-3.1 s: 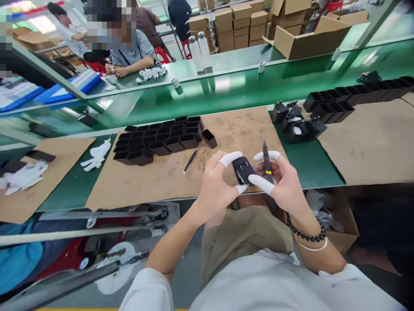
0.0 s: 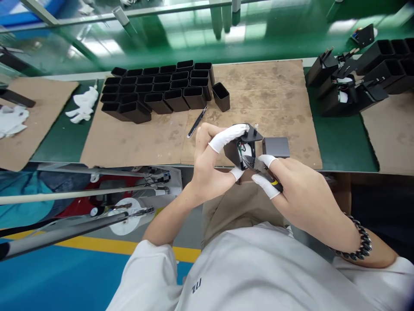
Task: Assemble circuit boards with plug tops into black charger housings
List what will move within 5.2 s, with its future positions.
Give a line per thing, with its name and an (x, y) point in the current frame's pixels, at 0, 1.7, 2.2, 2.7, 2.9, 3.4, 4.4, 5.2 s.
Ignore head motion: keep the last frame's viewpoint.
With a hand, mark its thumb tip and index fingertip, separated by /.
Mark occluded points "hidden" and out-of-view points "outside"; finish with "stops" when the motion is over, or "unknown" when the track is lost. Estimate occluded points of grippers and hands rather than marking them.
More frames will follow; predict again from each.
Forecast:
dark charger with loose plug top: (242, 149) (242, 160) (241, 163) (218, 141) (184, 135) (196, 147) (150, 134) (150, 134)
black and yellow cutting pliers: (268, 177) hidden hidden (242, 182) (272, 173) (311, 133) stops
black charger housing: (195, 97) (195, 97) (195, 97) (195, 97) (195, 97) (195, 97) (195, 97) (222, 138)
green circuit board with plug top: (364, 36) (364, 36) (364, 36) (364, 36) (364, 36) (364, 36) (271, 69) (246, 63)
left hand: (242, 158)/(248, 130) (259, 166)/(270, 127) (256, 166)/(269, 133) (242, 150)/(235, 116) (187, 128)/(185, 119) (202, 146)/(188, 133) (189, 123)/(180, 106) (223, 147)/(217, 132)

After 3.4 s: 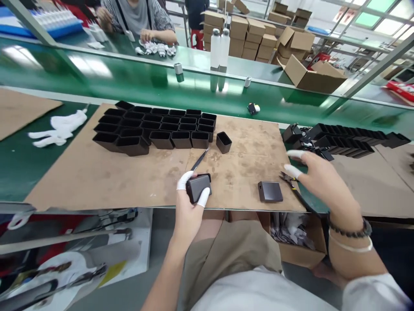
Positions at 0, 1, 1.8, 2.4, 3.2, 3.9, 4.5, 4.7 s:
dark charger with loose plug top: (199, 187) (146, 170) stops
black charger housing: (200, 139) (200, 139) (223, 179) (238, 179) (243, 188) (255, 204) stops
green circuit board with plug top: (254, 109) (264, 134) (259, 137) (281, 187) (279, 192) (284, 214) stops
left hand: (206, 187)/(191, 173) (192, 162)/(185, 146) (224, 188)/(219, 173) (245, 191)/(234, 169) (243, 203)/(242, 175) (251, 209)/(266, 186) (248, 208)/(264, 186) (246, 209)/(263, 186)
right hand: (283, 161)/(281, 150) (274, 136)/(273, 133) (257, 137)/(256, 136) (273, 197)/(271, 176) (260, 210)/(272, 181) (262, 223)/(274, 196) stops

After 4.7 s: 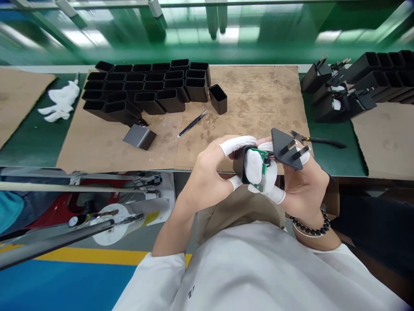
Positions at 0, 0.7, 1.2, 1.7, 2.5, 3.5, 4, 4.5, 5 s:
black charger housing: (242, 163) (246, 164) (241, 164) (240, 165) (238, 163) (238, 170) (240, 176) (240, 175) (251, 180)
green circuit board with plug top: (257, 168) (276, 171) (262, 172) (258, 170) (254, 167) (264, 171) (260, 174) (257, 177) (254, 179)
left hand: (237, 170)/(256, 142) (237, 173)/(253, 144) (240, 175)/(255, 145) (239, 174)/(257, 146) (237, 171)/(255, 146) (245, 179)/(255, 151) (254, 188)/(259, 159) (256, 187)/(258, 157) (255, 208)/(261, 165)
right hand: (249, 185)/(261, 151) (261, 196)/(274, 163) (251, 190)/(265, 165) (248, 186)/(260, 158) (247, 182)/(257, 154) (250, 190)/(263, 150) unknown

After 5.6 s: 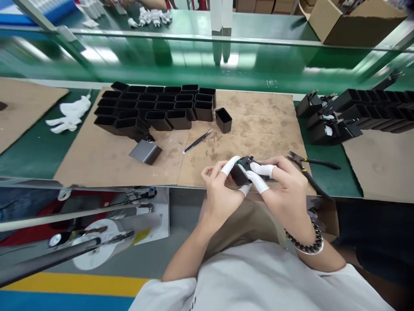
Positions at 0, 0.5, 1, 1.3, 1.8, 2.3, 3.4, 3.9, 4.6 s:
black charger housing: (241, 172) (205, 163) (212, 159) (218, 172) (219, 191) (210, 183) (214, 168) (218, 163) (221, 188)
green circuit board with plug top: (246, 163) (207, 157) (212, 153) (218, 167) hidden hidden hidden (218, 159) hidden
left hand: (242, 180)/(240, 158) (212, 173)/(204, 157) (209, 171)/(205, 159) (228, 184)/(220, 159) (245, 183)/(228, 161) (242, 182)/(225, 158) (231, 173)/(232, 156) (213, 166)/(204, 145) (255, 187)/(229, 157)
right hand: (252, 170)/(249, 170) (230, 171)/(228, 167) (229, 171)/(225, 167) (227, 176)/(228, 173) (241, 164)/(229, 170) (239, 173)/(243, 171) (231, 174)/(229, 162) (235, 176)/(232, 172) (247, 161)/(234, 167)

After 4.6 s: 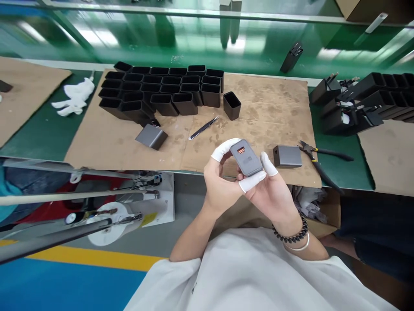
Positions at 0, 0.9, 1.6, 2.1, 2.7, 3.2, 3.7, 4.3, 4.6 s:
dark charger with loose plug top: (151, 136) (151, 136) (151, 136) (151, 136) (145, 138) (137, 172) (126, 203) (173, 164) (170, 176)
black tweezers: (203, 128) (203, 128) (203, 128) (203, 128) (203, 128) (204, 136) hidden (242, 190) (262, 200)
black charger housing: (246, 159) (234, 160) (247, 159) (251, 137) (199, 89) (149, 43) stops
green circuit board with plug top: hidden (236, 160) (224, 140) (241, 123) (194, 77) (146, 31) stops
left hand: (265, 174)/(239, 142) (223, 143)/(241, 152) (254, 165)/(237, 135) (238, 165)/(218, 135) (163, 138)/(139, 131) (182, 191)/(131, 154) (187, 219)/(127, 169) (152, 154)/(189, 138) (135, 168)/(217, 152)
right hand: (257, 147)/(244, 153) (256, 162)/(249, 155) (255, 157)/(232, 153) (260, 134)/(258, 102) (271, 37)/(262, 48) (213, 128)/(211, 131) (198, 198)/(195, 188) (212, 179)/(210, 173) (224, 188)/(216, 189)

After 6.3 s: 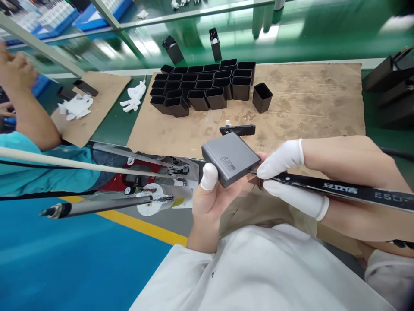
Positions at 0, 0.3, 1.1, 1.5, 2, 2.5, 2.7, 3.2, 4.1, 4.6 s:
dark charger with loose plug top: (231, 157) (237, 159) (230, 153) (263, 98) (298, 34) (292, 32) (277, 43) stops
black tweezers: (336, 187) (346, 152) (350, 178) (259, 151) stops
dark grey charger housing: (326, 153) (326, 153) (326, 153) (326, 153) (326, 153) (326, 153) (326, 153) (337, 139) (262, 100) (262, 100)
dark charger with loose plug top: hidden hidden outside outside outside outside outside outside (316, 162) (294, 175)
left hand: (212, 162)/(251, 153) (219, 161)/(256, 153) (206, 142)/(251, 145) (290, 108)/(269, 83) (323, 20)/(311, 19) (329, 29)/outside (328, 98)/(332, 60) (341, 164)/(325, 123) (310, 176)/(319, 141) (307, 200)/(301, 156)
right hand: (276, 178)/(279, 195) (278, 166)/(287, 175) (301, 174)/(317, 166) (275, 153)/(264, 135) (272, 152)/(264, 142) outside outside outside (302, 164)/(328, 135) (301, 158)/(290, 154)

